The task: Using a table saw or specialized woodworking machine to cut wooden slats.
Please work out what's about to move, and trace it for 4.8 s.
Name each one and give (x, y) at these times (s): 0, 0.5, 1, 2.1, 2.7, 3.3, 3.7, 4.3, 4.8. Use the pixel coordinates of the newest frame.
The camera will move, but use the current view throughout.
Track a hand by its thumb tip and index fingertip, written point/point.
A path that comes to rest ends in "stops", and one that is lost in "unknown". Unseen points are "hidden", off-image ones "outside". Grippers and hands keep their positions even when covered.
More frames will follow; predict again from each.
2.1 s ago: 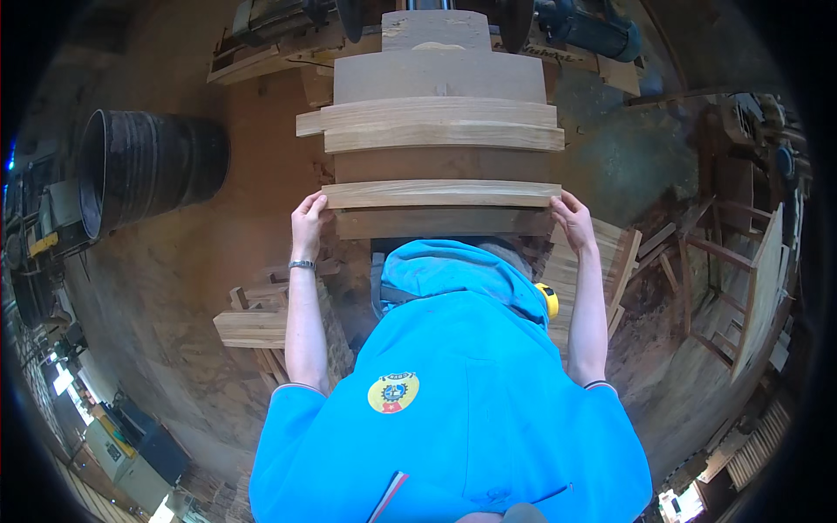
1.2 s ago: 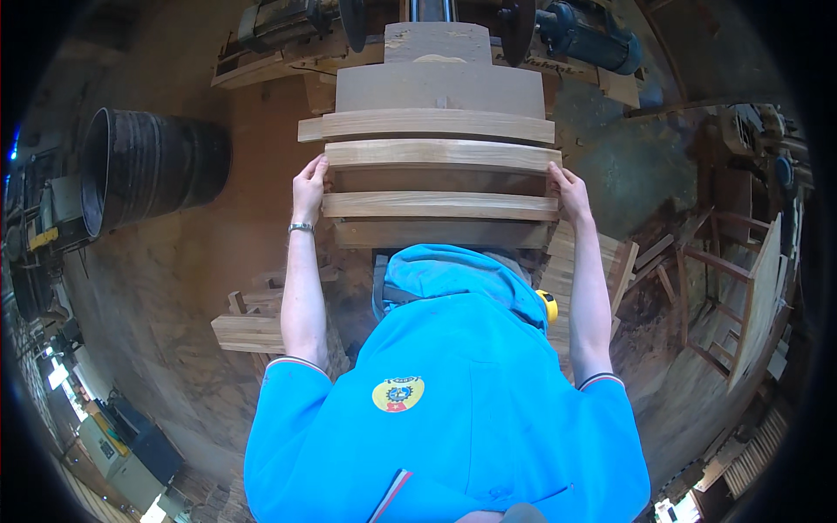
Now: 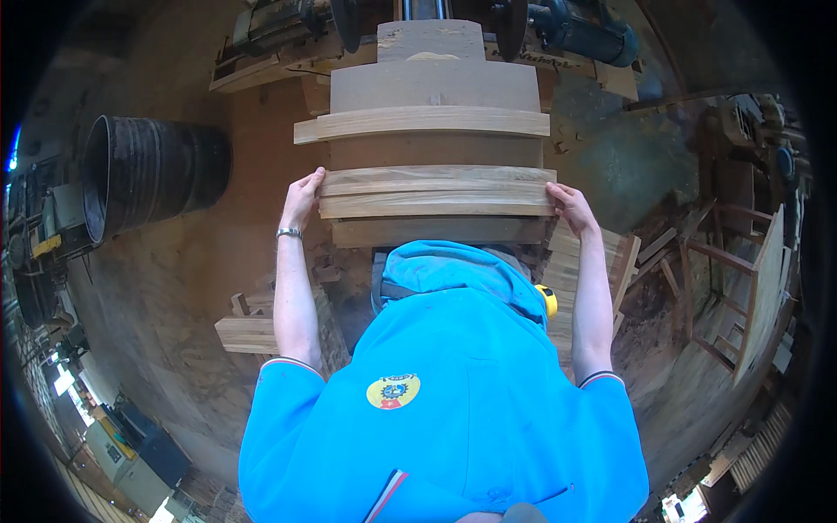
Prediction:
bundle of curved wooden slats: (438, 183) (439, 187) (429, 137) (434, 177) (434, 176) (435, 177) (439, 175) stops
left hand: (320, 168)/(329, 173) (316, 159)/(328, 165) (312, 141)/(315, 138) (326, 165)/(329, 169) (325, 164)/(330, 165) (320, 193)/(326, 189) (320, 200)/(327, 196) (327, 182)/(333, 182) (329, 166)/(332, 169)
right hand: (549, 183)/(544, 186) (551, 175)/(541, 186) (554, 121)/(546, 120) (543, 160)/(547, 162) (544, 158)/(540, 165) (547, 175)/(540, 180) stops

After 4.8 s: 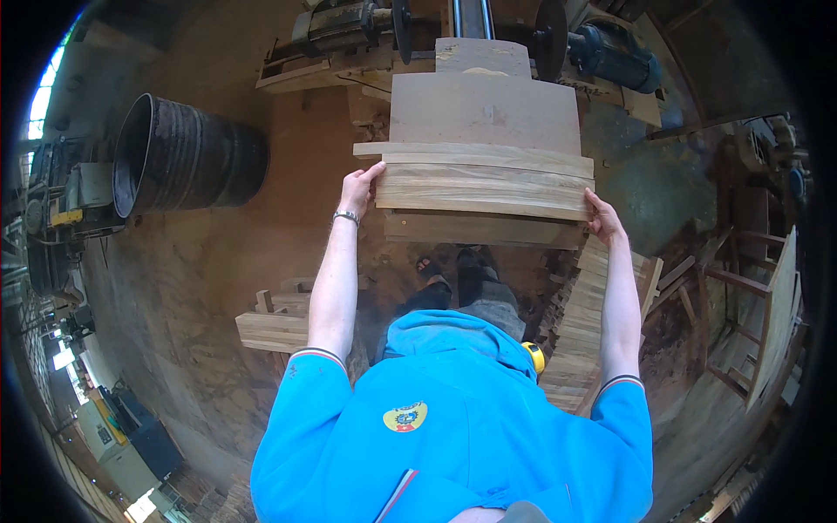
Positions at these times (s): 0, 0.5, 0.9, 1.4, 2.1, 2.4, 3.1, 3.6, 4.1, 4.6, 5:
bundle of curved wooden slats: (485, 179) (485, 176) (488, 178) (487, 173) (483, 76) (480, 52) (479, 38) (477, 30) (477, 24) (477, 18) (477, 12)
wooden sliding saw carriage: (485, 110) (485, 110) (485, 110) (485, 103) (477, 25) (474, 5) outside outside outside outside outside
left hand: (381, 167)/(382, 172) (382, 167)/(383, 171) (416, 193)/(405, 178) (500, 150)/(491, 137) (495, 57)/(485, 49) (490, 29)/(485, 26) (490, 17)/(486, 14) (490, 12)/(486, 8) (488, 7)/(485, 2) outside outside
right hand: (586, 190)/(578, 197) (495, 200)/(521, 170) (463, 214)/(485, 181) (467, 206)/(484, 188) (469, 104)/(486, 86) (471, 75)/(485, 61) (479, 63)/(489, 48) (474, 54)/(489, 38) (473, 46)/(488, 31) (472, 37)/(487, 22) (471, 32)/(485, 16)

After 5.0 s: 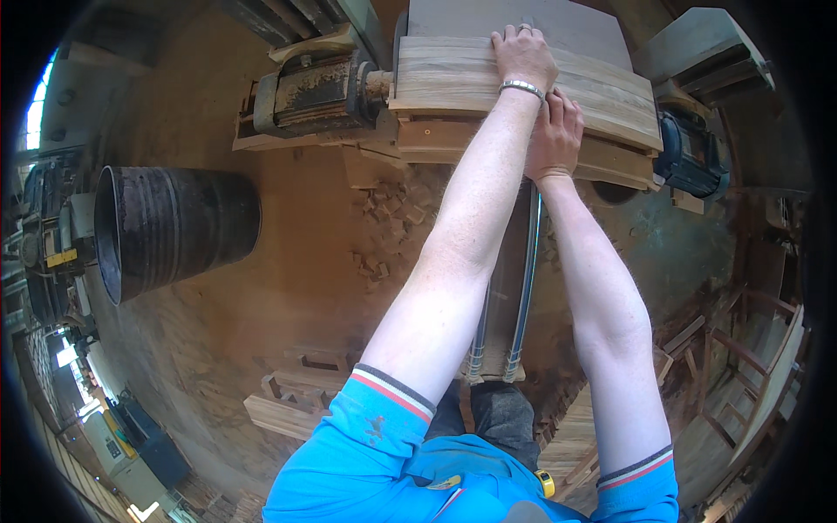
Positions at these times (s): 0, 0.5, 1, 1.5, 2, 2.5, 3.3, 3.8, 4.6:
bundle of curved wooden slats: (524, 82) (526, 68) (538, 140) (522, 327) (490, 424) (489, 403) outside outside (276, 432)
wooden sliding saw carriage: (518, 14) (519, 5) (532, 57) (533, 218) (558, 404) stops
left hand: (540, 49)/(531, 38) (536, 39)/(528, 28) (541, 91)/(533, 85) (529, 259)/(528, 244) (487, 413)/(491, 388) (397, 447)/(386, 440) (404, 466)/(393, 458) (321, 520)/(293, 507) (306, 413)/(298, 423)
right hand: (514, 122)/(539, 97) (515, 107)/(535, 84) (507, 180)/(534, 151) (489, 335)/(517, 315) (521, 383)/(523, 347) (529, 380)/(518, 315) outside (290, 513)/(254, 474) (297, 416)/(268, 393)

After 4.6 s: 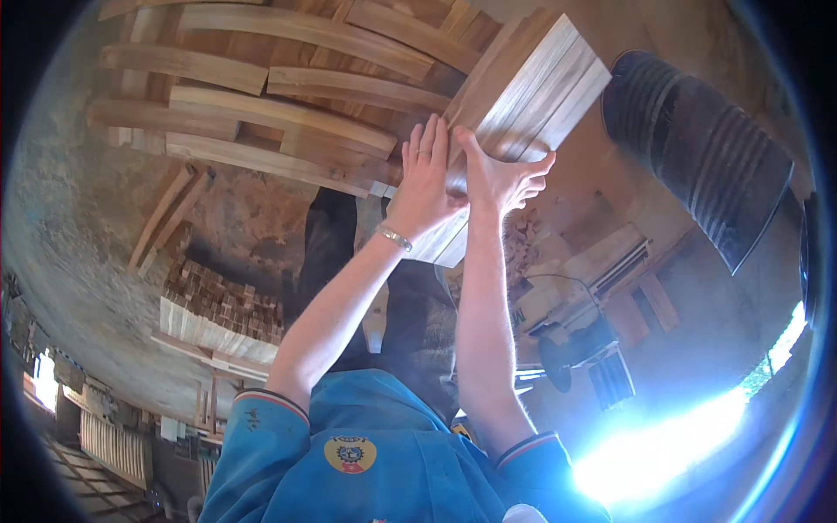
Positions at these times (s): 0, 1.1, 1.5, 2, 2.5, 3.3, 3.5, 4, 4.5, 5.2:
bundle of curved wooden slats: (504, 131) (468, 151) (493, 164) stops
bundle of curved wooden slats: hidden hidden hidden hidden (254, 377) (254, 377) (254, 377) (254, 377) (261, 373) (229, 350)
left hand: (469, 197)/(442, 120) (451, 238)/(411, 193) (465, 197)/(437, 177) (359, 286)/(350, 275) (307, 396)/(305, 415) (304, 388)/(311, 405) (302, 379)/(309, 393) (311, 367)/(308, 370) (310, 371)/(304, 369) (215, 351)/(213, 352)
right hand: (463, 138)/(555, 162) (469, 216)/(479, 210) (475, 178)/(470, 166) (498, 230)/(510, 237) (286, 257)/(292, 249) (202, 311)/(200, 299) (202, 329)/(199, 318) (241, 353)/(231, 353) (252, 344)/(252, 346) (241, 336)/(235, 336)

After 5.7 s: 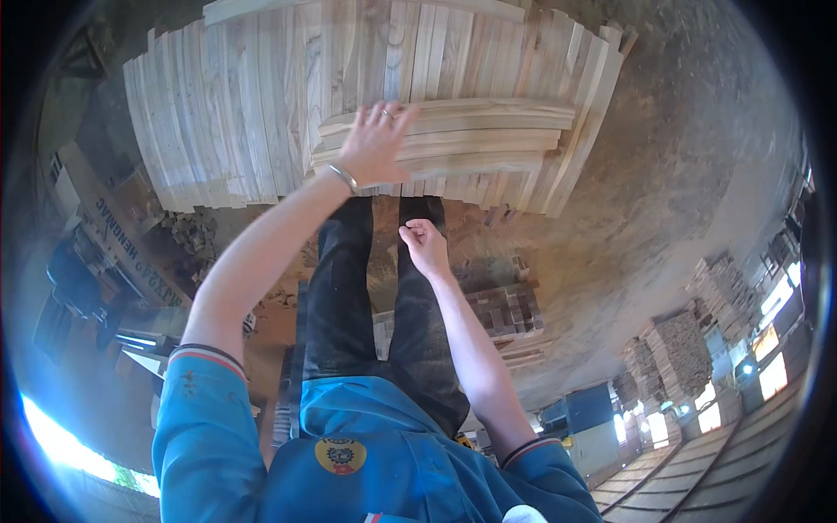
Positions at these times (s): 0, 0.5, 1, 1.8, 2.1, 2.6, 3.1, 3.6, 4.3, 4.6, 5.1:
bundle of curved wooden slats: (442, 139) (415, 174) (299, 339) (192, 432) (188, 415) (192, 390) (213, 387) (213, 389) (197, 393) (202, 395) (203, 389)
left hand: (396, 155)/(413, 106) (394, 223)/(397, 144) (338, 375)/(287, 337) (222, 421)/(189, 416) (220, 399)/(184, 396) (247, 403)/(250, 394) (258, 405)/(258, 394) (258, 405)/(259, 392) (240, 401)/(241, 392) stops
right hand: (398, 227)/(404, 224) (463, 203)/(429, 194) (325, 346)/(323, 322) (185, 402)/(188, 383) (192, 390)/(194, 376) (149, 346)/(141, 320) (148, 335)/(149, 311) (150, 338)/(155, 321) (136, 340)/(139, 322) (144, 348)/(146, 325) (145, 342)/(148, 313)

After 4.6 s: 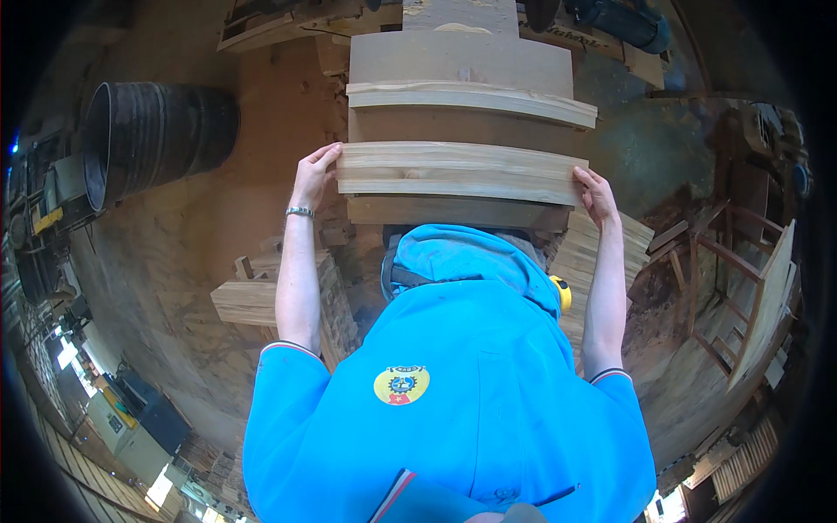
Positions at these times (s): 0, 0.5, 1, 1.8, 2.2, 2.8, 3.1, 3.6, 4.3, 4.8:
bundle of curved wooden slats: (462, 160) (462, 160) (461, 145) (460, 156) (461, 156) (459, 158) (461, 158) (463, 155) (463, 118) (465, 21)
wooden sliding saw carriage: (462, 59) (462, 59) (462, 59) (462, 59) (462, 59) (462, 59) (462, 59) (463, 74) (464, 41) outside
left hand: (335, 146)/(342, 144) (333, 138)/(347, 144) (341, 100)/(345, 104) (335, 139)/(340, 136) (336, 138)/(342, 134) (335, 163)/(338, 154) (335, 187)/(337, 179) (478, 137)/(470, 116) (487, 104)/(472, 80) outside
right hand: (576, 168)/(571, 165) (573, 166)/(569, 169) (579, 116)/(576, 118) (570, 152)/(568, 153) (571, 153)/(569, 152) (571, 177)/(565, 172) (574, 188)/(565, 186) (429, 203)/(449, 172) (433, 158)/(450, 139) (433, 47)/(445, 29)

